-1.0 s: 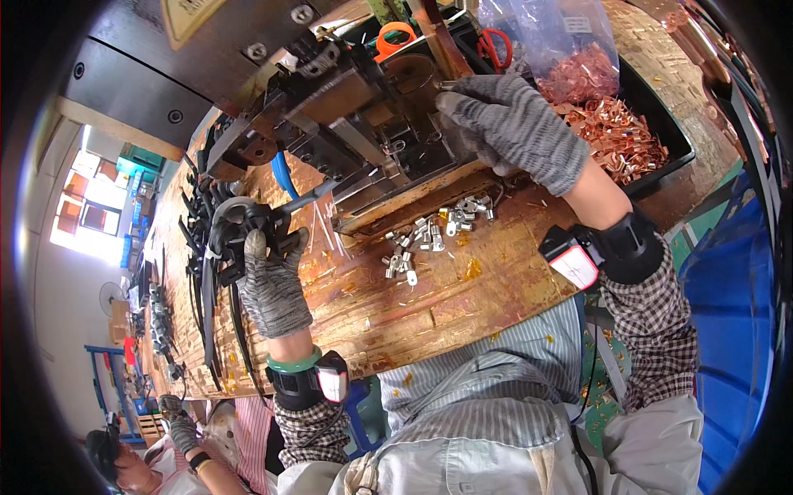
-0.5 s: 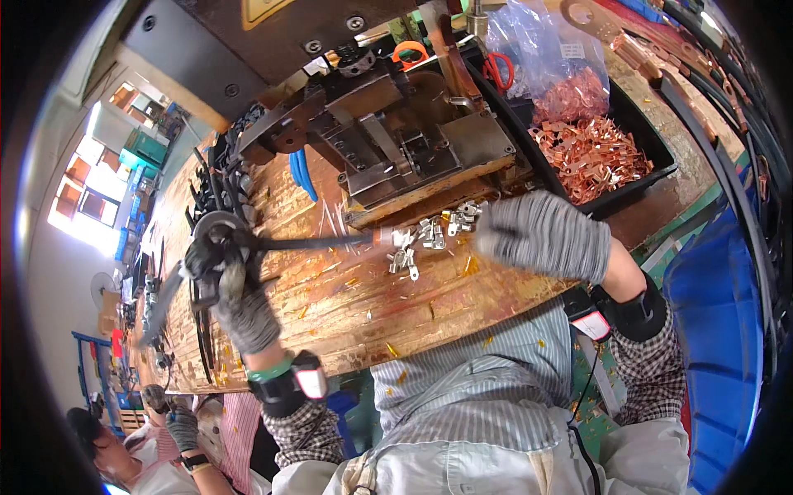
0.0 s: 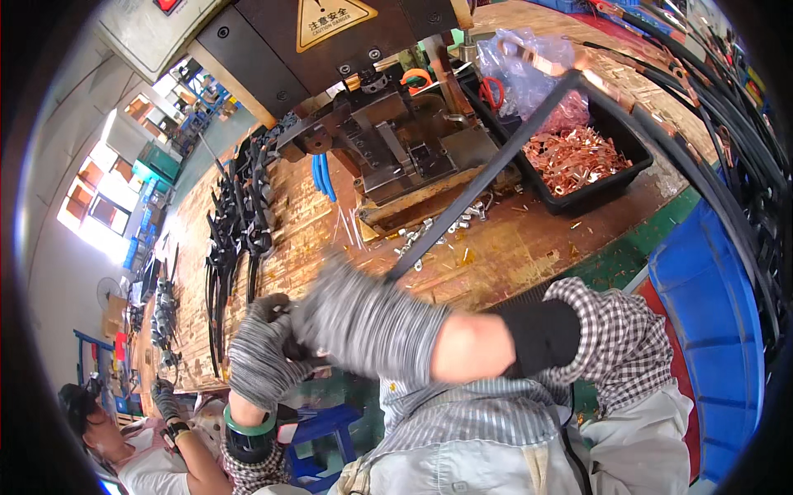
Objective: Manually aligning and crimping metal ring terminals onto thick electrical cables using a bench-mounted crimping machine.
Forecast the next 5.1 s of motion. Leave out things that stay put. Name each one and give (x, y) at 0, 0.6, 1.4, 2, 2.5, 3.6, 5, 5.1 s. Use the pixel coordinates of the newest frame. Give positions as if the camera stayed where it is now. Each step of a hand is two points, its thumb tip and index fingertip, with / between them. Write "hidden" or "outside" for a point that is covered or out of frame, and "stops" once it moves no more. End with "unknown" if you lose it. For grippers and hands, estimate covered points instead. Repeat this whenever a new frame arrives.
thick black cable assembly with round metal fitting: (415, 254) (339, 306) (302, 304) (313, 300) (308, 296) (313, 307) (370, 201) (372, 195)
copper ring terminal: hidden hidden hidden hidden hidden (456, 260) (420, 173) (421, 167)
left hand: (299, 346)/(290, 308) (303, 314)/(301, 283) (450, 250)/(446, 236) (449, 242)/(451, 222) (422, 249)/(426, 227) (429, 269)/(430, 256) (351, 211)/(353, 205) (351, 205)/(352, 198)
right hand: (327, 329)/(321, 305) (429, 300)/(440, 287) (604, 154)/(606, 139) (604, 171)/(605, 160) (562, 165)/(573, 150) (466, 256)/(460, 254) (434, 167)/(427, 165) (438, 156)/(428, 153)

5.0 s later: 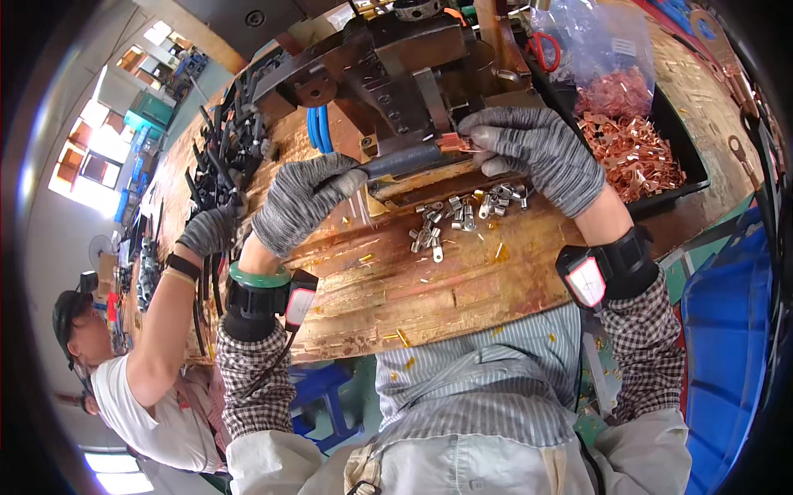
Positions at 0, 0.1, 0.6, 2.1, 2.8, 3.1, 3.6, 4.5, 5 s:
thick black cable assembly with round metal fitting: (382, 165) (384, 157) (390, 205) (379, 282) (397, 288) stops
copper ring terminal: (458, 144) (460, 135) (470, 175) (593, 276) (599, 261) stops
left hand: (358, 185)/(360, 174) (358, 176)/(360, 164) (372, 218)/(372, 207) (304, 314)/(292, 287) (336, 321)/(321, 307) stops
right hand: (480, 139)/(468, 132) (488, 124)/(471, 116) (501, 163)/(479, 162) (600, 274)/(604, 262) (607, 259)/(611, 254) stops

